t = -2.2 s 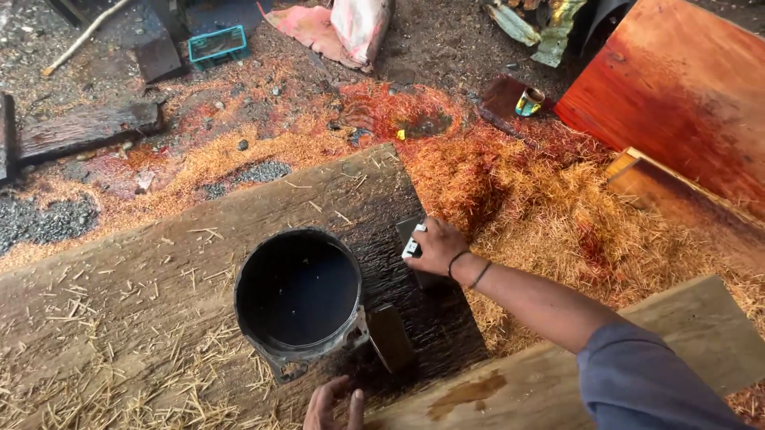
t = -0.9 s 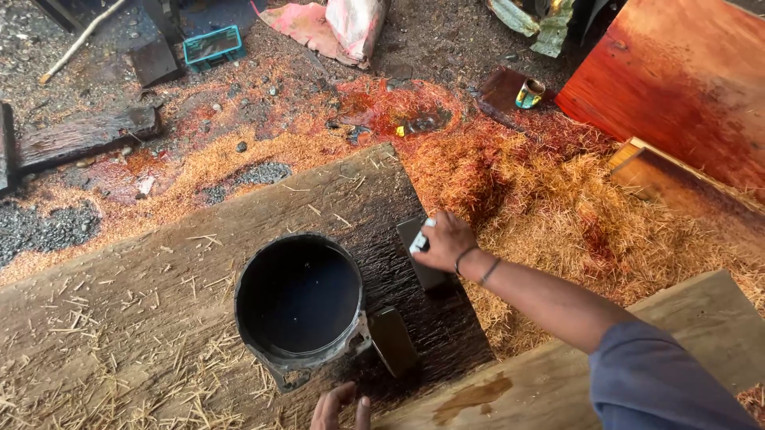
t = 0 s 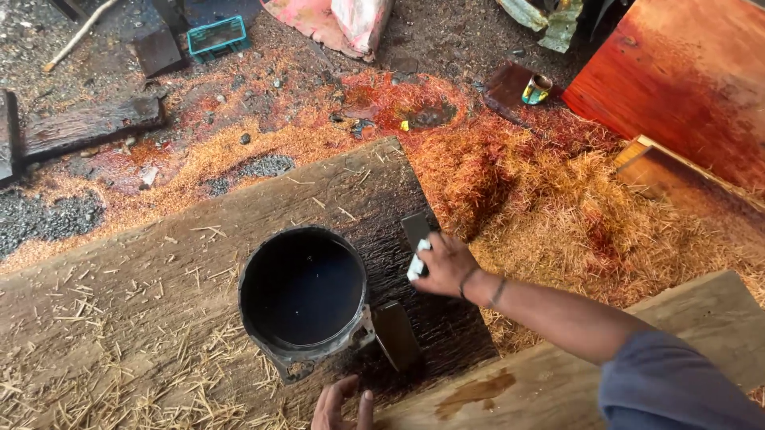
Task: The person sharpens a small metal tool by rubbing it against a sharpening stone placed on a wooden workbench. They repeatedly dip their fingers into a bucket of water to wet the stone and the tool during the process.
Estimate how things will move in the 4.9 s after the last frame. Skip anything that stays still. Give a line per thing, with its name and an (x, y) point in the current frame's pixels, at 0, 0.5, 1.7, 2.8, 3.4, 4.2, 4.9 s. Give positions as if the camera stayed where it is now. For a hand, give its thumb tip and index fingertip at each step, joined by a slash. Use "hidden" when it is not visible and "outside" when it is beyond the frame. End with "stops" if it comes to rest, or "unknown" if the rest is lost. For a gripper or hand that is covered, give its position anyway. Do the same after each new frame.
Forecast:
small metal planer blade: (418, 259) (428, 280) (427, 233) (436, 251) (442, 291) (432, 237) (430, 218)
right hand: (412, 276)/(427, 259) (424, 296)/(433, 279) (421, 248)/(434, 231) (430, 267)/(445, 257) (439, 308)/(445, 286) (424, 249)/(440, 239) (421, 229)/(439, 220)

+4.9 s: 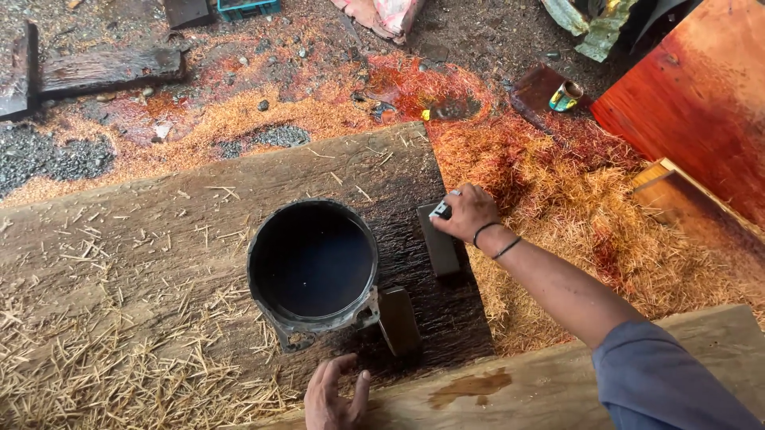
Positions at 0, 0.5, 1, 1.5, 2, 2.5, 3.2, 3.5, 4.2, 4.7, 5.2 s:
small metal planer blade: (443, 207) (442, 257) (438, 198) (452, 369) (475, 419) (474, 429) (450, 412) (448, 413) (439, 407) (405, 378) (407, 381)
left hand: (364, 373)/(355, 362) (366, 374)/(356, 362) (363, 376)/(354, 364) (423, 418)/(397, 361) outside outside/(452, 415) outside/(455, 419) outside/(452, 413) (445, 422)/(437, 380) (409, 388)/(387, 347) (411, 385)/(387, 342)
right hand: (433, 216)/(451, 210) (434, 275)/(449, 260) (429, 207)/(446, 194) (497, 363)/(434, 351) (519, 404)/(449, 400) (516, 413)/(437, 403) (476, 384)/(426, 382) (474, 384)/(425, 390) (463, 383)/(418, 386) outside/(418, 368) outside/(411, 371)

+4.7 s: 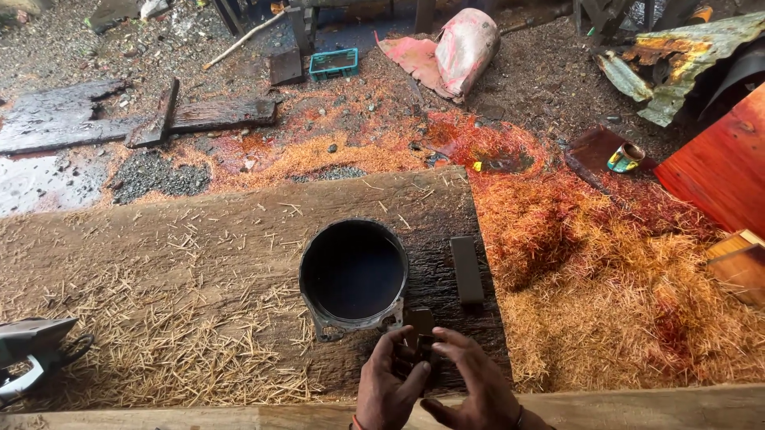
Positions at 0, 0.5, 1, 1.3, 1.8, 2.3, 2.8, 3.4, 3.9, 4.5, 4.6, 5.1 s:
small metal planer blade: (421, 356) (423, 362) (434, 342) (444, 339) (465, 338) (468, 331) (470, 319) (474, 279) (471, 287) (473, 281) (472, 263) (467, 265)
left hand: (424, 367)/(410, 330) (426, 368)/(411, 328) (435, 359)/(421, 318) (390, 291)/(373, 276) (373, 278)/(356, 270) (358, 273)/(356, 279) (357, 275)/(354, 271) (483, 284)/(482, 265) (438, 374)/(439, 358) (413, 360)/(407, 355) stops
right hand: (418, 400)/(433, 348) (422, 402)/(427, 352) (439, 389)/(440, 345) (443, 369)/(455, 330) (467, 367)/(479, 331) (469, 356)/(479, 325) (469, 344)/(479, 318) (472, 303)/(481, 276) (466, 304)/(478, 276) (466, 297)/(481, 272) (464, 274)/(480, 257) (460, 277)/(476, 256)

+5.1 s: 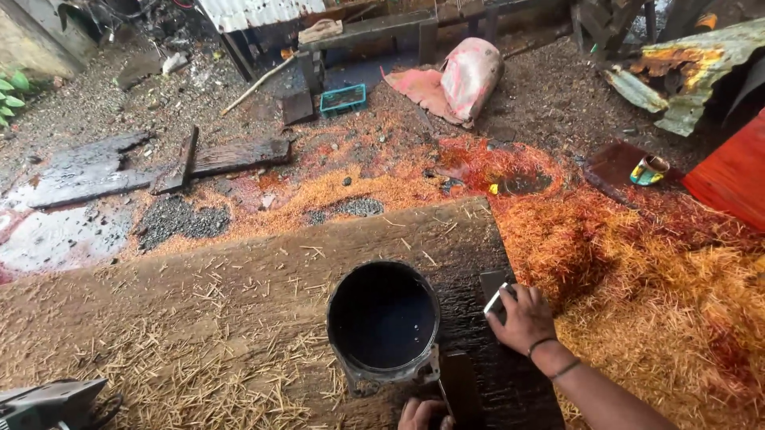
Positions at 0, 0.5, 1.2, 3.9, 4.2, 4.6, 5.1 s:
small metal planer blade: (495, 300) (497, 320) (504, 288) (502, 301) (511, 323) (504, 306) (513, 321)
left hand: (452, 412)/(444, 408) (451, 417)/(445, 411) (452, 422)/(448, 412) (457, 416)/(448, 411) (452, 416)/(446, 412) (455, 425)/(449, 412) (458, 426)/(452, 412)
right hand: (488, 314)/(503, 289) (493, 338)/(503, 309) (498, 302)/(511, 283) (496, 314)/(510, 292) (504, 338)/(518, 317) (497, 322)/(509, 303) (509, 335)/(522, 315)

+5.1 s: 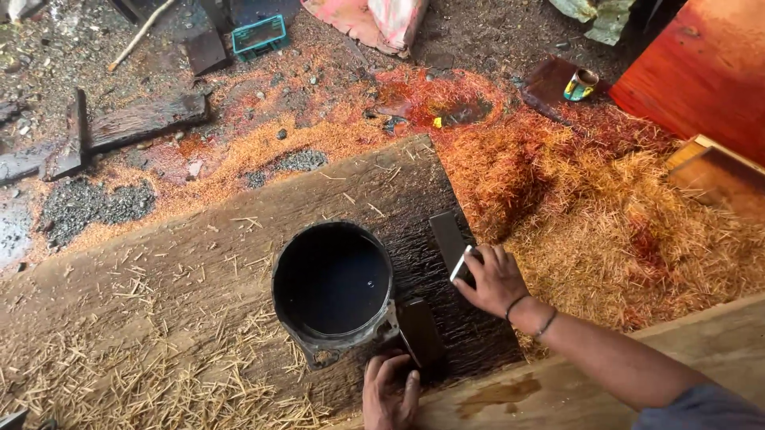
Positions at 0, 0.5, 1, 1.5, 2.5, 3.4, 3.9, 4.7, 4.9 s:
small metal planer blade: (460, 264) (456, 241) (450, 224) (443, 237) (446, 258) (445, 242) (448, 228) (452, 234) (449, 255)
right hand: (456, 278)/(468, 257) (451, 254)/(463, 232) (444, 236)/(459, 218) (439, 249)/(451, 230) (439, 275)/(452, 247) (442, 256)/(452, 232) (443, 241)/(456, 221) (447, 249)/(459, 229) (446, 270)/(456, 248)

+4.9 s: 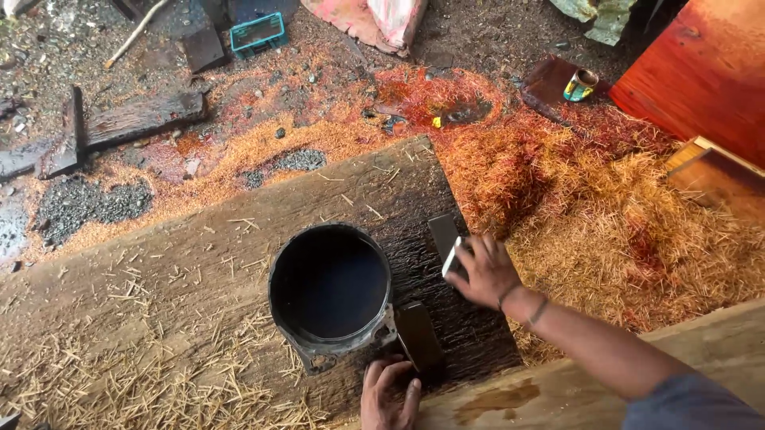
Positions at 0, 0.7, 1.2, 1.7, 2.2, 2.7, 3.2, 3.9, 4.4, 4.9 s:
small metal planer blade: (451, 257) (447, 235) (430, 273) (452, 397) (463, 411) (468, 414) (440, 388) (439, 378) (462, 347) (470, 300)
left hand: (416, 382)/(410, 370) (418, 381)/(411, 370) (400, 394)/(388, 374) (444, 427)/(444, 400) outside/(448, 421) outside/(458, 419) (439, 402)/(425, 363) (436, 388)/(426, 353) (390, 327)/(377, 305) (382, 283)/(380, 280)
right hand: (447, 272)/(458, 250) (441, 248)/(454, 227) (449, 261)/(420, 276) (487, 354)/(445, 396) (496, 367)/(453, 409) (491, 384)/(466, 426) outside/(452, 355) outside/(450, 366) (454, 382)/(468, 330) (463, 320)/(473, 288)

